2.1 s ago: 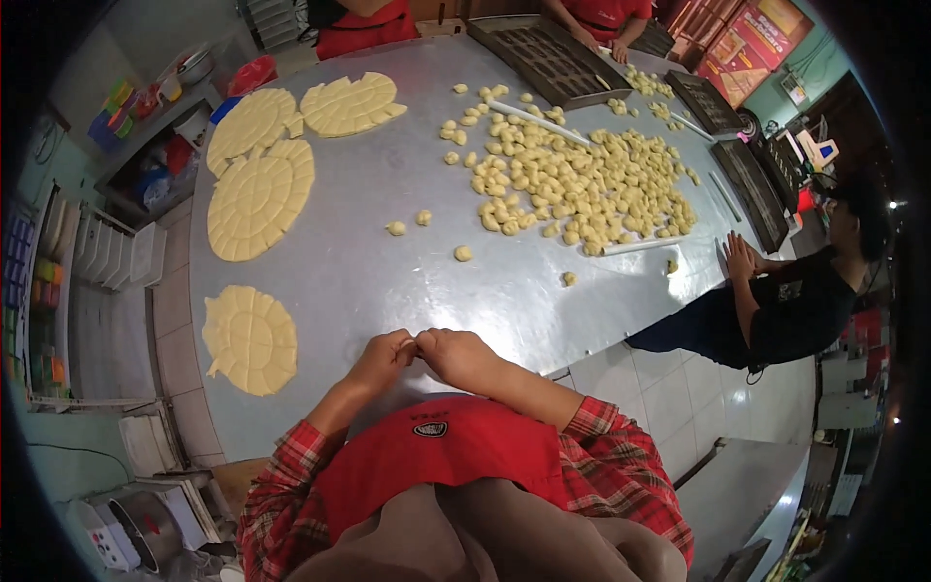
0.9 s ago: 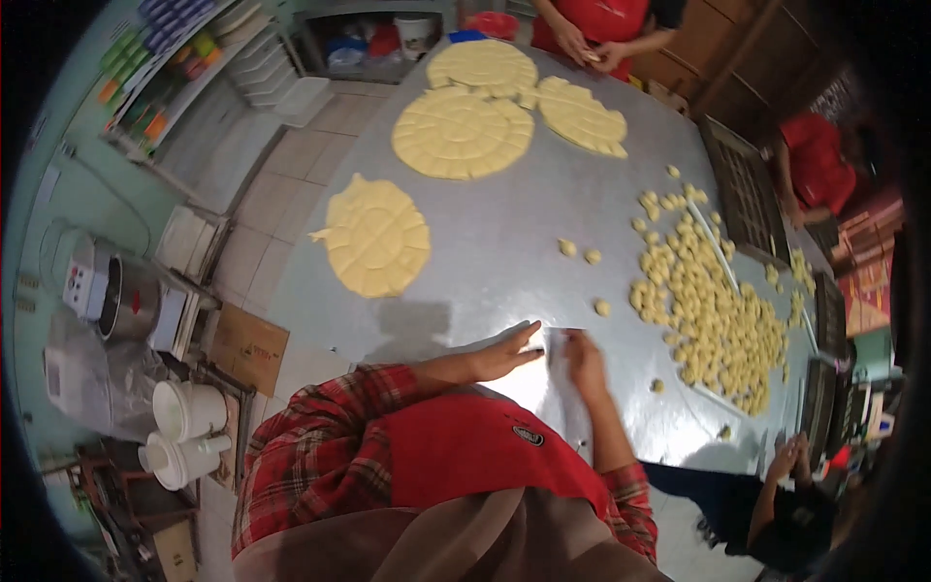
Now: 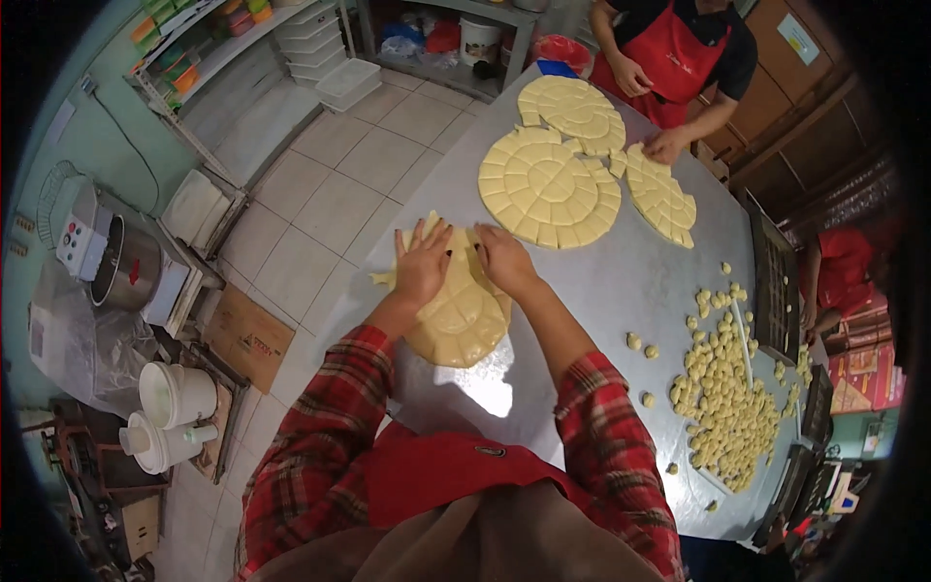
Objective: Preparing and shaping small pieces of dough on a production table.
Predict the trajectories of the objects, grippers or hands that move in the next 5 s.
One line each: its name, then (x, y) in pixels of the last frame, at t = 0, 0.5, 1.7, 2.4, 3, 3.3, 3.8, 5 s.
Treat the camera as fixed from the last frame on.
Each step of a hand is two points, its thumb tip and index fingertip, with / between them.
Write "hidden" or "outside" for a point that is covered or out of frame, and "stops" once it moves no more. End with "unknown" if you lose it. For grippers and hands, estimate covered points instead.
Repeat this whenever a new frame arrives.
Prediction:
flat dough piece: hidden (465, 239) (593, 402) (605, 410) (605, 410) (605, 410) (605, 410) hidden
small dough piece: hidden hidden (511, 227) (633, 457) (581, 444) (556, 437) (518, 425) hidden
left hand: (444, 255)/(444, 228) (443, 263)/(449, 235) (501, 225)/(510, 219) (633, 455)/(621, 459) (527, 428)/(536, 402) (524, 394)/(527, 366) (529, 431)/(536, 417) (581, 448)/(574, 450)
right hand: (480, 254)/(479, 235) (470, 227)/(475, 219) (609, 392)/(609, 380) (641, 466)/(646, 450) (601, 485)/(615, 462) (619, 459)/(635, 440) (601, 479)/(609, 463) (592, 464)/(596, 446)

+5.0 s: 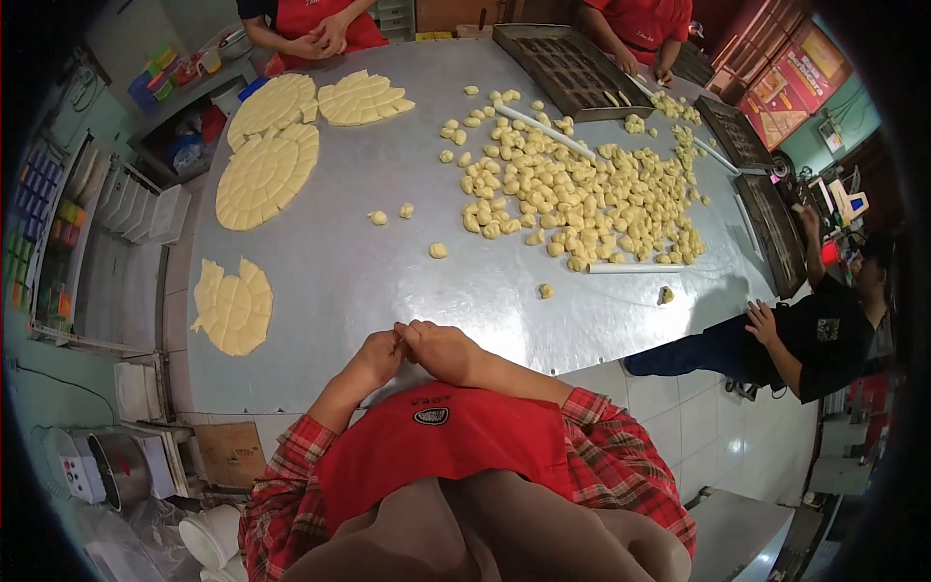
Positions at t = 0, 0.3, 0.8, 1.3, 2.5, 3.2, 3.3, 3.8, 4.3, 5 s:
small dough piece: hidden hidden hidden hidden (240, 258) hidden hidden hidden (356, 344) hidden
left hand: (406, 341)/(409, 348) (390, 344)/(397, 345) (379, 288)/(368, 263) (412, 325)/(406, 301) (226, 239)/(227, 239) (362, 345)/(370, 343) (372, 347)/(376, 349) (373, 357)/(362, 325) (362, 342)/(361, 323) (274, 312)/(274, 299)
right hand: (416, 348)/(404, 329) (445, 364)/(445, 358) (469, 286)/(467, 260) (423, 309)/(420, 301) (346, 334)/(336, 316) (376, 351)/(363, 326) (385, 357)/(377, 337) (489, 361)/(483, 329) (484, 355)/(473, 337) (518, 180)/(517, 154)

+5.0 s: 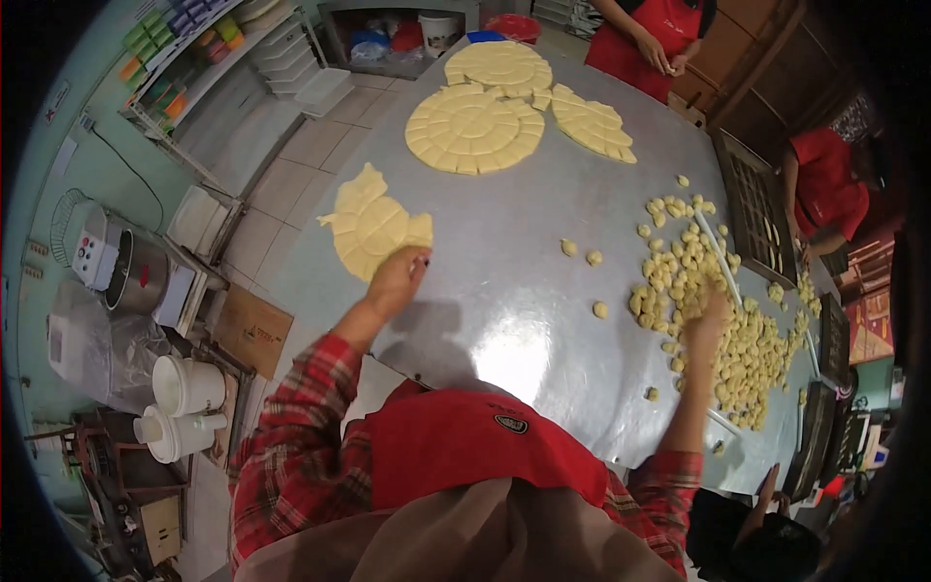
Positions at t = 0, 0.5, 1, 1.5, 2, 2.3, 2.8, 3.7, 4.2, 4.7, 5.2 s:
long dough strip: hidden hidden (530, 170) (530, 272) (451, 252) (489, 305) (609, 362) (609, 362) (609, 362) (594, 380) (547, 390)
left hand: (427, 264)/(433, 252) (423, 234)/(424, 218) (530, 172)/(530, 159) (553, 246)/(558, 248) (452, 244)/(455, 245) (491, 319)/(494, 315) (525, 364)/(516, 375) (469, 330)/(479, 312) (595, 360)/(603, 342) (593, 370)/(596, 378) (541, 366)/(542, 374)
right hand: (696, 301)/(710, 283) (504, 349)/(504, 330) (517, 340)/(516, 324) (551, 321)/(553, 305) (530, 358)/(529, 350) (576, 369)/(594, 339) (524, 377)/(530, 362) (554, 415)/(550, 399) (755, 364)/(782, 347) (591, 395)/(613, 363) (553, 404)/(554, 395)

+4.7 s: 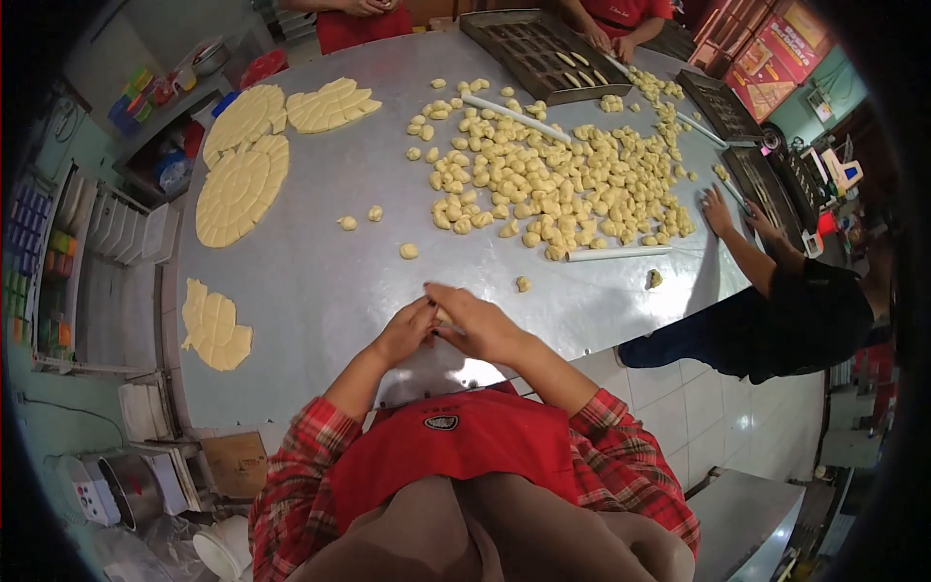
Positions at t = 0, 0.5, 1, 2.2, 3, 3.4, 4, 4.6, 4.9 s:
long dough strip: (441, 314) (413, 352) hidden hidden hidden hidden hidden hidden hidden
small dough piece: hidden hidden hidden hidden (295, 336) (359, 336) (456, 350) hidden hidden
left hand: (434, 306)/(447, 310) (389, 337)/(398, 343) (374, 304)/(364, 273) (229, 351)/(226, 342) (261, 354)/(242, 331) (352, 343)/(371, 348) (363, 331)/(366, 318) (367, 355)/(366, 331) (386, 327)/(383, 309)
right hand: (441, 330)/(430, 289) (421, 362)/(418, 352) (422, 312)/(417, 282) (371, 265)/(362, 257) (298, 329)/(294, 318) (374, 319)/(357, 289) (456, 356)/(445, 346) (455, 362)/(441, 342) (400, 337)/(393, 322)

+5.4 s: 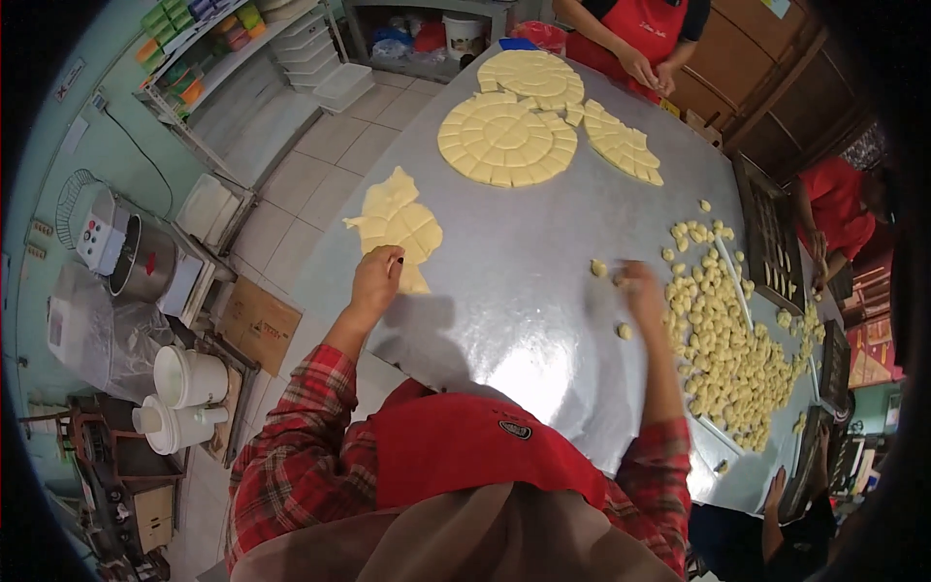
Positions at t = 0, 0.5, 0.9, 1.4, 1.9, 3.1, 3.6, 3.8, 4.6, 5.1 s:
small dough piece: hidden (422, 239) (546, 280) (570, 361) hidden (520, 368) hidden hidden hidden hidden
left hand: (398, 262)/(399, 256) (410, 243)/(419, 220) (412, 241)/(420, 221) (562, 365)/(568, 360) (555, 398)/(543, 408) (524, 375)/(520, 365) (426, 292)/(411, 291) (416, 279)/(396, 269) (413, 277)/(395, 280) (475, 366)/(468, 360)
right hand: (623, 280)/(619, 267) (422, 244)/(426, 237) (567, 278)/(574, 269) (593, 373)/(600, 349) (571, 431)/(574, 423) (586, 420)/(595, 403) (740, 315)/(758, 300) (629, 317)/(640, 292) (528, 362)/(521, 346) (533, 367)/(526, 355)

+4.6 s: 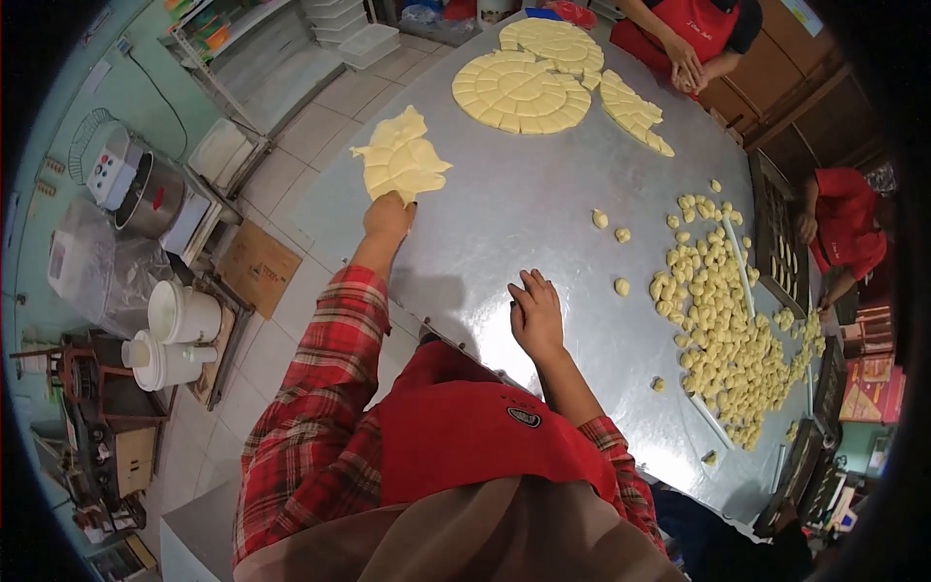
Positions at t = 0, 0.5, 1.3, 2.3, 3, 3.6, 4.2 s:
stretched dough piece: hidden (438, 268) (521, 359) hidden hidden hidden hidden
small dough piece: hidden hidden hidden hidden hidden (405, 215) (410, 260)
left hand: (415, 211)/(397, 212) (465, 303)/(460, 298) (532, 348)/(528, 359) (526, 324)/(544, 303) (529, 337)/(537, 337) (391, 194)/(370, 195) (406, 271)/(400, 266)
right hand: (520, 307)/(514, 289) (525, 313)/(519, 299) (526, 365)/(526, 336) (587, 369)/(606, 346) (548, 350)/(545, 333) (631, 291)/(641, 269) (588, 303)/(587, 286)

